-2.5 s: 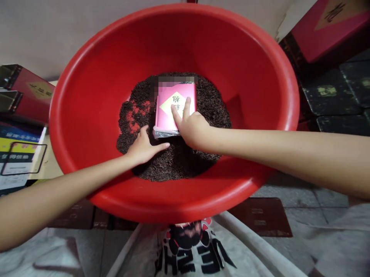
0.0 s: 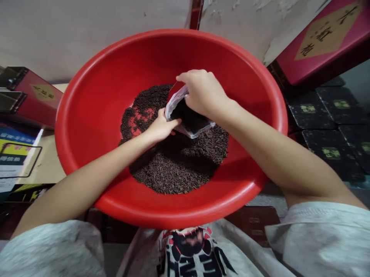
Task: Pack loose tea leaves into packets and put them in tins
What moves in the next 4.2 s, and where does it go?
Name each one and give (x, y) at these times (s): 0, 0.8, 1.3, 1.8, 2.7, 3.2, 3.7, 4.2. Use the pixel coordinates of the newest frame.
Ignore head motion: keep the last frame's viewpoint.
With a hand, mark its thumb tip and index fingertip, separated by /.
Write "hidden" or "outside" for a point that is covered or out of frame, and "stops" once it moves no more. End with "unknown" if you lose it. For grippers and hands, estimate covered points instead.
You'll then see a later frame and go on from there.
pink tea tin: (186, 108) (182, 110) (179, 104) (176, 106) (172, 112) (171, 113) (170, 111) (171, 109)
clear plastic liner bag: (190, 114) (180, 105) (168, 120) (167, 127) (161, 133) (162, 135) (161, 131) (161, 128)
left hand: (177, 120)/(173, 111) (160, 97)/(158, 106) (147, 132)/(136, 129) (168, 145)/(158, 151) (175, 147)/(175, 145) (159, 178)/(161, 177) (188, 190)/(182, 196) (175, 144)/(175, 138)

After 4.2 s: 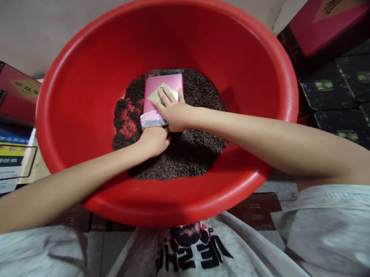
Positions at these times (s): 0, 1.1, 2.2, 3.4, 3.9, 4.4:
pink tea tin: (163, 98) (165, 97) (165, 95) (169, 87) (182, 69) (171, 88)
clear plastic liner bag: (154, 120) (156, 119) (159, 117) (155, 104) (181, 49) (171, 67)
left hand: (170, 136)/(171, 130) (175, 183)/(173, 189) (174, 149)/(170, 150) (167, 129)/(167, 122) (163, 97)/(163, 78) (151, 76)/(136, 41)
right hand: (172, 125)/(151, 99) (171, 124)/(152, 98) (174, 121)/(152, 98) (175, 114)/(161, 84) (200, 45)/(197, 49) (191, 61)/(184, 61)

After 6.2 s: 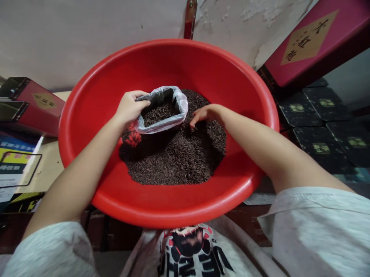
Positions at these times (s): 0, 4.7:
left hand: (150, 105)/(152, 101) (144, 93)/(147, 96)
right hand: (192, 124)/(190, 125) (190, 160)/(188, 146)

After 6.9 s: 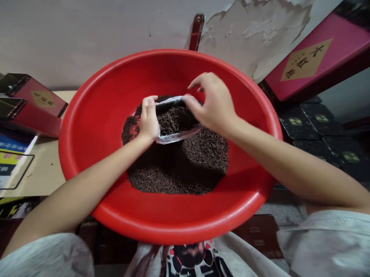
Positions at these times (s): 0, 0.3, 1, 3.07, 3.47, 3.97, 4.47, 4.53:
clear plastic liner bag: (176, 119) (177, 120) (176, 117) (179, 116) (180, 114) (180, 103) (181, 98) (180, 102)
left hand: (150, 93)/(159, 98) (161, 99)/(164, 101) (155, 97)/(158, 106) (165, 104)/(167, 101) (165, 111)/(163, 111) (152, 100)/(153, 85) (157, 89)/(158, 102) (160, 94)/(160, 101)
right hand: (188, 98)/(187, 92) (164, 114)/(172, 81) (187, 105)/(188, 113) (189, 101)/(187, 94) (188, 100)/(195, 100) (207, 84)/(208, 81) (202, 85)/(209, 67) (202, 88)/(209, 70)

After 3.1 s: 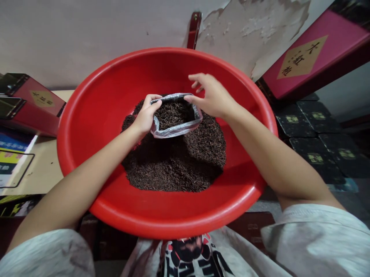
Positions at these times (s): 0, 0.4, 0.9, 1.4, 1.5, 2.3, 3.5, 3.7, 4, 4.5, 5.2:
clear plastic liner bag: (175, 115) (176, 112) (175, 102) (175, 97) (175, 101) (172, 104) (175, 100) (172, 103) (166, 107) (169, 111) (167, 126)
left hand: (161, 103)/(162, 100) (161, 110)/(159, 110) (148, 99)/(148, 84) (152, 88)/(153, 101) (155, 93)/(155, 100) (159, 118)/(158, 94) (161, 110)/(158, 95) (147, 97)/(154, 89) (140, 101)/(147, 96) (146, 123)/(148, 113) (149, 144)/(145, 147)
right hand: (184, 99)/(183, 93) (183, 99)/(191, 99) (201, 83)/(202, 80) (196, 83)/(202, 66) (196, 87)/(202, 69) (194, 99)/(189, 93) (190, 85)/(196, 86) (188, 85)/(194, 92) (182, 90)/(185, 97) (186, 108)/(190, 107) (193, 133)/(191, 130)

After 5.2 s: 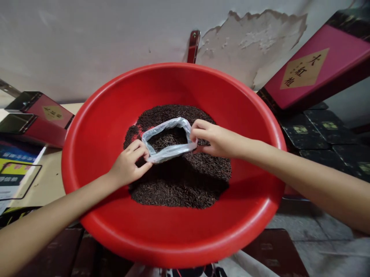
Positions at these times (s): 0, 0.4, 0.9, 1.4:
pink tea tin: (169, 152) (169, 152) (169, 143) (167, 142)
clear plastic liner bag: (169, 140) (165, 132) stops
left hand: (152, 158)/(147, 162) (152, 156)/(147, 162) (156, 157)/(149, 163) (151, 134)/(147, 116)
right hand: (196, 147)/(194, 144) (191, 141)/(191, 145) (183, 125)/(178, 113) (172, 118)/(165, 115)

